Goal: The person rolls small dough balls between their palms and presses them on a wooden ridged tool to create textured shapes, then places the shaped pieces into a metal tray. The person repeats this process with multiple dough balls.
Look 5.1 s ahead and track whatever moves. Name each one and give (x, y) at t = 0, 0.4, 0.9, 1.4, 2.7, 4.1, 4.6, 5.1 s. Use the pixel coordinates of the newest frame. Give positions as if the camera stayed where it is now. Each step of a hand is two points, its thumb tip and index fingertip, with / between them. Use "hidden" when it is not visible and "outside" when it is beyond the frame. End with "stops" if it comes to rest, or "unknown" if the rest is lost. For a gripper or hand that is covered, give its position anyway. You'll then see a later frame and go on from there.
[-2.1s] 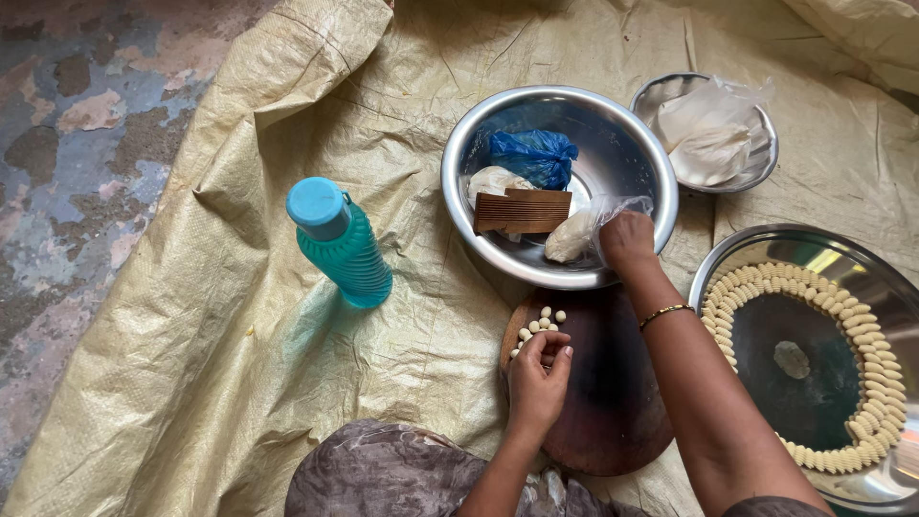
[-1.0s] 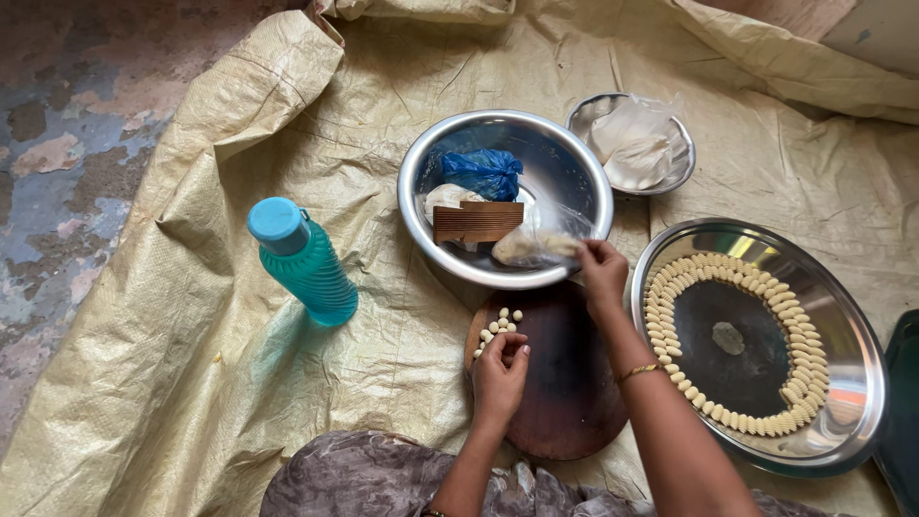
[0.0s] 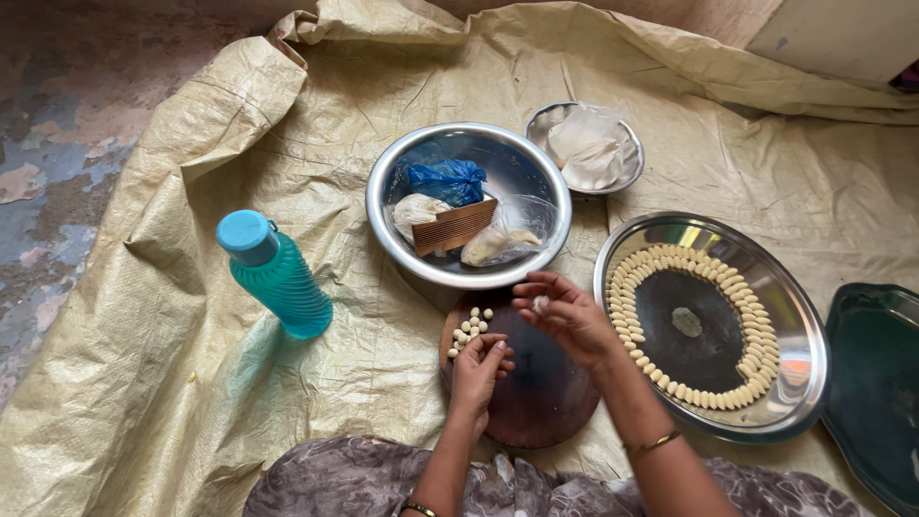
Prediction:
small dough ball: (541, 304) (513, 347) (501, 379) hidden hidden hidden (518, 368) (534, 365)
left hand: (502, 343)/(506, 338) (490, 337)/(505, 335) (483, 347)/(512, 335) (511, 371)/(540, 345) (470, 366)/(519, 342) (482, 360)/(512, 355) (513, 355)/(522, 374) (544, 366)/(540, 361)
right hand: (537, 305)/(530, 280) (516, 347)/(526, 302) (509, 377)/(504, 354) (517, 361)/(543, 321) (499, 413)/(490, 348) (507, 352)/(513, 307) (527, 269)/(557, 234) (518, 221)/(519, 202)

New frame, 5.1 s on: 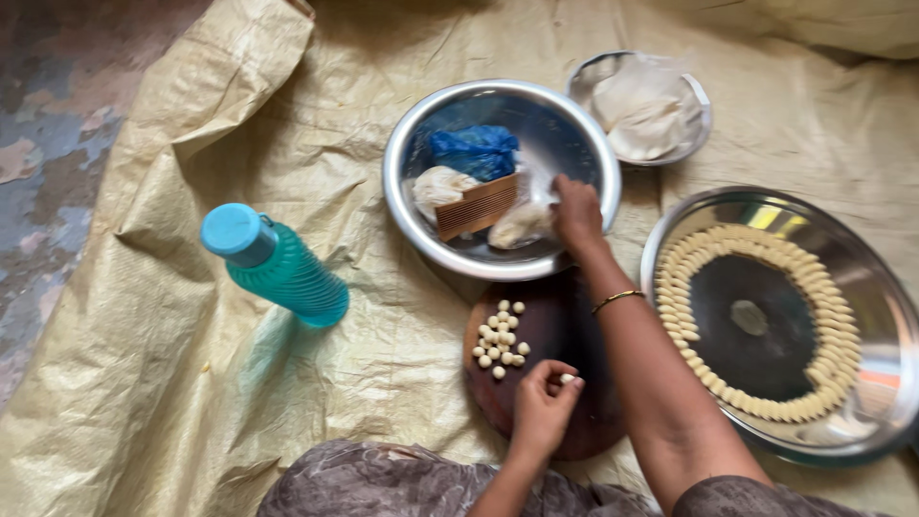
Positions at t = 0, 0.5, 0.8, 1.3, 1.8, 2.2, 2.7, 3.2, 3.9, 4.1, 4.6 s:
wooden ridged comb: (477, 207) (477, 207) (483, 212) (495, 205) (596, 356) (590, 368) (632, 465) (534, 384) (574, 367) (607, 366) (580, 367)
clear plastic bag with a small dough lump: (526, 220) (523, 210) (550, 215) stops
small dough ball: (567, 379) (571, 384) (570, 386) (561, 385) (504, 357) (501, 377) hidden hidden (524, 385) (524, 380) (599, 341)
left hand: (579, 381)/(575, 375) (583, 384)/(578, 379) (581, 391)/(578, 381) (570, 389)/(571, 377) (517, 364)/(509, 356) (492, 369)/(511, 394) (576, 451)/(570, 429) (521, 394)/(525, 409) (518, 382)/(536, 391) (514, 373)/(531, 390) (565, 409)/(538, 377)
right hand: (552, 207)/(554, 184) (546, 204)/(544, 201) (497, 205)/(481, 191) (494, 218)/(493, 210) (588, 391)/(582, 376) (575, 415)/(564, 391) (599, 406)/(567, 390) (564, 443)/(562, 355) (604, 368)/(563, 335) (548, 387)/(538, 366) (593, 345)/(590, 333)

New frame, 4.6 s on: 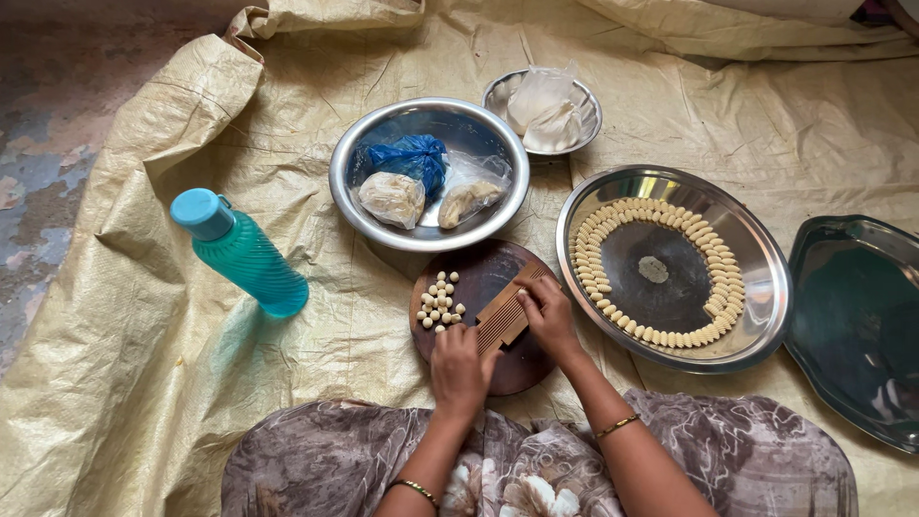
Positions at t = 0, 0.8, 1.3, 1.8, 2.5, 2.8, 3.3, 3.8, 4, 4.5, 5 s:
small dough ball: (523, 293) (490, 314) (493, 311) (500, 301) (504, 301) (505, 298) (567, 298) (621, 298) stops
right hand: (516, 294)/(515, 286) (479, 321)/(504, 293) (489, 310)/(511, 287) (500, 299)/(518, 282) (511, 280)/(527, 271) (490, 302)/(510, 289) (544, 275)/(544, 272) (627, 292)/(627, 292) (621, 293)/(624, 294) stops

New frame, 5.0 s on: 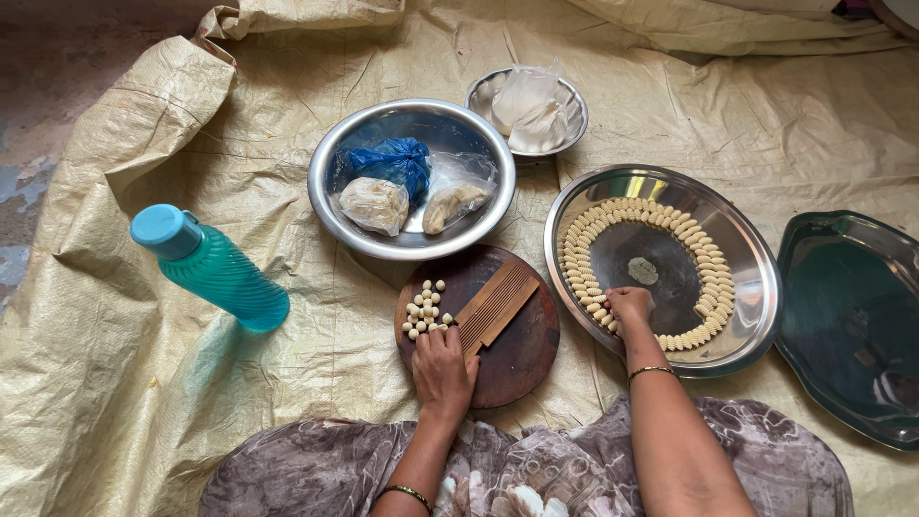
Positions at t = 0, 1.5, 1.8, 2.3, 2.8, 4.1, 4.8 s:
wooden ridged comb: (494, 306) (474, 321) (487, 304) (491, 301) (488, 304) stops
small dough ball: (439, 286) hidden (479, 322) (473, 324) (481, 317) (496, 302) (585, 274)
left hand: (476, 361)/(454, 335) (459, 336)/(443, 325) (480, 360)/(452, 332) stops
right hand: (605, 293)/(607, 296) (461, 274)/(463, 268) (474, 325)/(487, 317) (470, 327)/(493, 305) (480, 313)/(502, 299) (501, 284)/(504, 280) (584, 268)/(584, 267)

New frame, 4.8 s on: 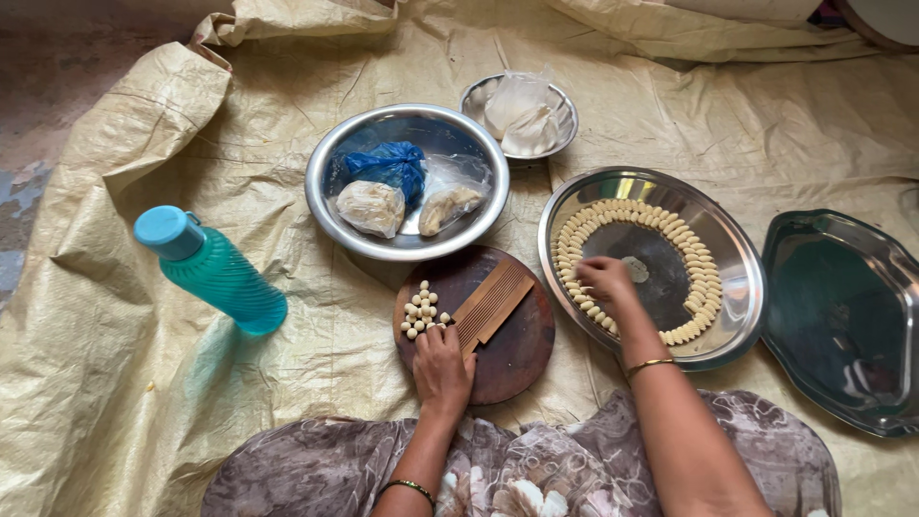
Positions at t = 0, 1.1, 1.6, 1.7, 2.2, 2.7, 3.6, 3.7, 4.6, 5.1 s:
small dough ball: (579, 273) (604, 304) hidden hidden hidden hidden (601, 302) stops
small dough ball: (445, 317) (445, 317) (445, 317) (445, 317) (445, 317) (441, 323) (471, 322) (472, 321) (485, 307) (491, 305)
left hand: (473, 358)/(453, 332) (473, 357)/(453, 331) (473, 358)/(453, 331) (473, 359)/(453, 332) (439, 319)/(402, 313) (432, 329)/(420, 319) (469, 361)/(449, 330) (469, 361)/(448, 329) (468, 359)/(450, 333) (471, 359)/(453, 334)
right hand: (578, 266)/(578, 266) (603, 294)/(606, 297) (606, 289)/(606, 299) (608, 283)/(605, 298) (521, 273)/(524, 280) (446, 313)/(444, 306) (468, 328)/(486, 310) (468, 325)/(486, 309) (486, 306)/(503, 298) (495, 302)/(506, 300)

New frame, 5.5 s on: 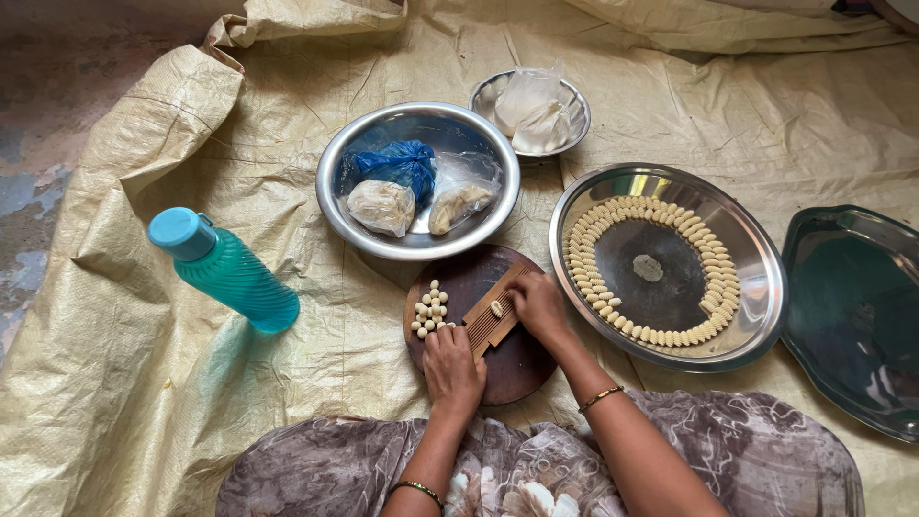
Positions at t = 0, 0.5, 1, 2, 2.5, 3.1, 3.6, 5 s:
small dough ball: (497, 309) (565, 293) (624, 280) (623, 307) (626, 308) hidden hidden hidden
small dough ball: hidden hidden hidden hidden hidden hidden (435, 337) (481, 323)
left hand: (480, 360)/(462, 336) (481, 360)/(463, 336) (482, 361)/(464, 337) (483, 360)/(466, 334) (483, 361)/(466, 336) (482, 354)/(462, 331) (411, 328)/(399, 321) (477, 361)/(455, 327)
right hand: (510, 293)/(509, 290) (495, 306)/(500, 299) (631, 281)/(625, 272) (633, 304)/(630, 300) (634, 308)/(626, 301) (620, 274)/(619, 268) (455, 320)/(455, 313) (477, 324)/(501, 298)

